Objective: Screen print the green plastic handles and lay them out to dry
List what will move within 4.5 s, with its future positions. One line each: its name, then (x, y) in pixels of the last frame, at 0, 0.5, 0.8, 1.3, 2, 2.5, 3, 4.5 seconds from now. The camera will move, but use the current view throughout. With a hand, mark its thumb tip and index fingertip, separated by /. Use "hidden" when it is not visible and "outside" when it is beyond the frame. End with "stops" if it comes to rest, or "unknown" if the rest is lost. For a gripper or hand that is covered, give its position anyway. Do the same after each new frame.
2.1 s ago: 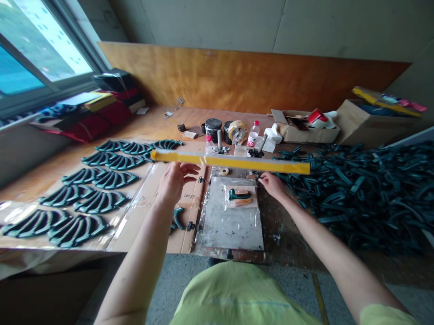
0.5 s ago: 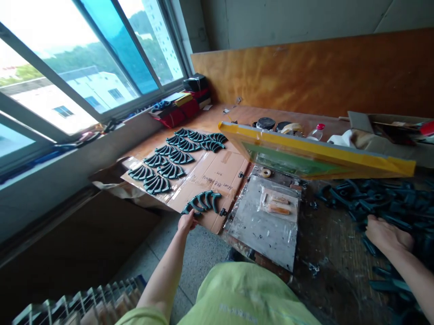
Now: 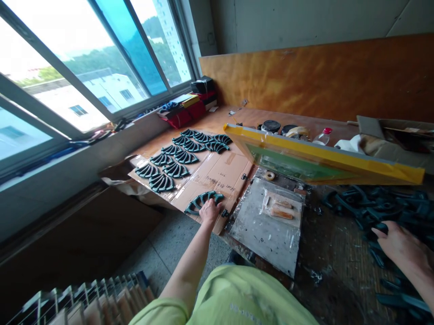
screen printing frame: (305, 158) (305, 158) (305, 158) (305, 158) (305, 158) (305, 158) (280, 189) (260, 213)
small ink squeegee: hidden hidden hidden hidden hidden hidden (291, 166) (276, 201)
bunch of green plastic handles: (204, 201) (204, 201) (206, 202) (204, 200) (206, 153) (209, 156) stops
green plastic handle: (383, 228) (353, 225) (305, 211) (276, 204) (278, 207) hidden hidden hidden
left hand: (220, 203)/(215, 204) (218, 199)/(213, 200) (218, 202)/(205, 202) (217, 202)/(209, 203) (216, 162)/(212, 160) (227, 156)/(226, 155) (235, 166)/(241, 173) (238, 197)/(238, 193)
right hand: (377, 224)/(380, 221) (350, 222)/(352, 223) (305, 214)/(303, 206) (282, 209)/(274, 205) (280, 213)/(279, 209) (264, 215)/(265, 197) (314, 198)/(309, 192) (278, 203)/(274, 200)

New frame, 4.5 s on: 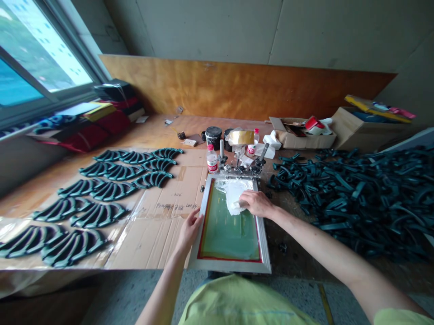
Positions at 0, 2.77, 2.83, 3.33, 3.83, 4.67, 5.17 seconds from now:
screen printing frame: (231, 223) (241, 164) (241, 164) (241, 164) (236, 209) (230, 221) (231, 223)
small ink squeegee: (239, 202) hidden hidden hidden (237, 169) (243, 203) (238, 193)
green plastic handle: hidden hidden (311, 195) (241, 204) hidden hidden hidden
left hand: (203, 215)/(202, 209) (186, 212)/(186, 219) (186, 210)/(187, 216) (181, 169)/(186, 173) (186, 190)/(196, 195) (203, 221)/(202, 216) (203, 220)/(201, 215)
right hand: (241, 203)/(237, 202) (318, 204)/(316, 205) (309, 198)/(307, 196) (245, 207)/(240, 206) (258, 192)/(255, 186) (250, 203)/(246, 206) (242, 197)/(238, 193)

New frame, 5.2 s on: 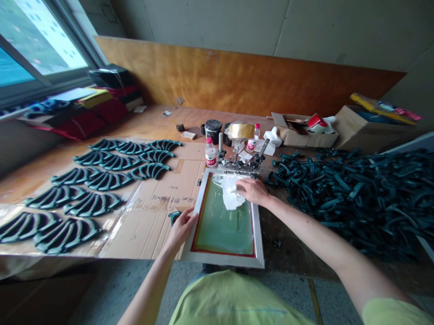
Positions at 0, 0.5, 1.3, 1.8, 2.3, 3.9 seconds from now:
screen printing frame: (226, 218) (233, 167) (238, 156) (238, 156) (232, 213) (233, 190)
small ink squeegee: (235, 188) hidden hidden hidden (241, 164) (241, 164)
green plastic handle: hidden (239, 199) (199, 213) (168, 225) stops
left hand: (198, 214)/(197, 209) (179, 159)/(194, 165) unknown
right hand: (239, 193)/(235, 188) (252, 190)/(252, 186) unknown

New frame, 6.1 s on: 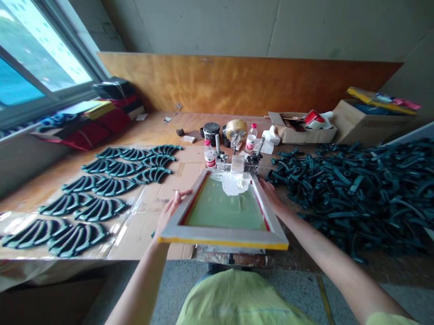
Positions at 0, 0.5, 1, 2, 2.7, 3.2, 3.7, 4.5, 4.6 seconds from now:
screen printing frame: (225, 208) (225, 216) (225, 215) (230, 153) (230, 153) (230, 153) (225, 197) (224, 215) (224, 215)
small ink squeegee: (237, 164) (235, 180) (234, 197) hidden hidden hidden (238, 162) (238, 192) (234, 189)
green plastic handle: hidden hidden hidden (236, 199) (156, 244) stops
green plastic handle: hidden hidden hidden hidden (301, 214) (235, 199) hidden hidden hidden
left hand: (183, 193)/(191, 191) (198, 217)/(195, 209) (198, 216)/(195, 210) (204, 184)/(210, 185) (161, 239)/(169, 248) (172, 182)/(178, 185) (176, 183)/(190, 185) (198, 216)/(199, 212) (198, 216)/(199, 213)
right hand: (255, 189)/(252, 187) (237, 187)/(236, 185) (241, 196)/(235, 198) (239, 203)/(240, 199) (304, 214)/(297, 212) (235, 202)/(230, 201) (257, 183)/(253, 181) (243, 195)/(240, 196) (241, 191)/(238, 193)

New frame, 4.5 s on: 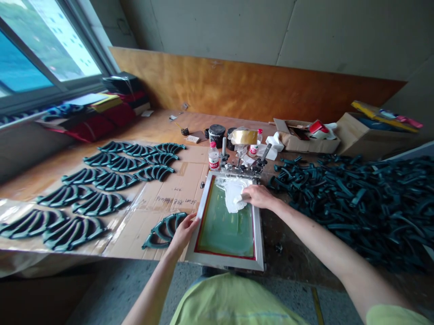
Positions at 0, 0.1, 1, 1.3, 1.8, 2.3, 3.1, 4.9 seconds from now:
screen printing frame: (227, 219) (227, 219) (241, 158) (257, 162) (257, 162) (257, 162) (257, 162) (238, 199)
small ink squeegee: (241, 197) (237, 193) hidden hidden hidden hidden hidden (245, 166)
green plastic handle: hidden hidden (241, 202) (226, 214) (145, 256) (149, 253) hidden hidden
bunch of green plastic handles: hidden hidden hidden hidden hidden hidden (164, 231) (146, 191)
green plastic handle: hidden hidden hidden hidden hidden (290, 199) (237, 202) hidden
left hand: (200, 218)/(200, 214) (200, 218)/(200, 215) (186, 155)/(199, 161) (223, 215)/(226, 219) (150, 251)/(158, 248) (149, 249)/(161, 255) (181, 227)/(166, 232) (187, 177)/(199, 183)
right hand: (246, 200)/(243, 201) (244, 196)/(241, 198) (251, 202)/(250, 194) (233, 221)/(234, 219) (307, 208)/(299, 211) (288, 202)/(288, 200) (237, 206)/(237, 205) unknown

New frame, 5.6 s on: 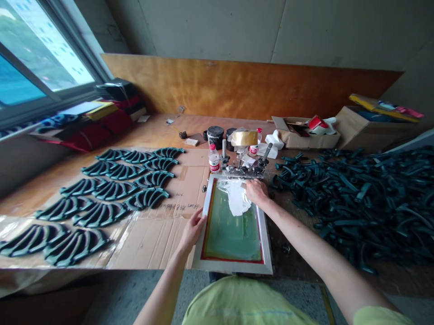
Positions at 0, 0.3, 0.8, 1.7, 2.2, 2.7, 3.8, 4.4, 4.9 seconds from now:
screen printing frame: (234, 224) (233, 223) (234, 225) (247, 163) (247, 163) (247, 163) (232, 223) (233, 224) (245, 184)
small ink squeegee: (245, 188) (242, 207) (243, 207) hidden hidden hidden (242, 204) (241, 194) (242, 163)
green plastic handle: hidden hidden hidden (243, 202) (182, 228) stops
green plastic handle: hidden hidden hidden hidden hidden (257, 202) hidden hidden (244, 205)
left hand: (205, 216)/(204, 209) (206, 216)/(204, 209) (206, 216)/(204, 210) (219, 197)/(224, 201) (186, 225)/(184, 234) (190, 196)/(193, 198) (204, 221)/(203, 216) (204, 221)/(202, 214) (184, 170)/(200, 175)
right hand: (248, 189)/(247, 188) (247, 206)/(245, 210) (247, 206)/(243, 207) (243, 210)/(244, 208) (302, 201)/(296, 201) (259, 206)/(256, 203) (250, 203)/(246, 206) (245, 201)/(238, 196) (258, 191)/(258, 188)

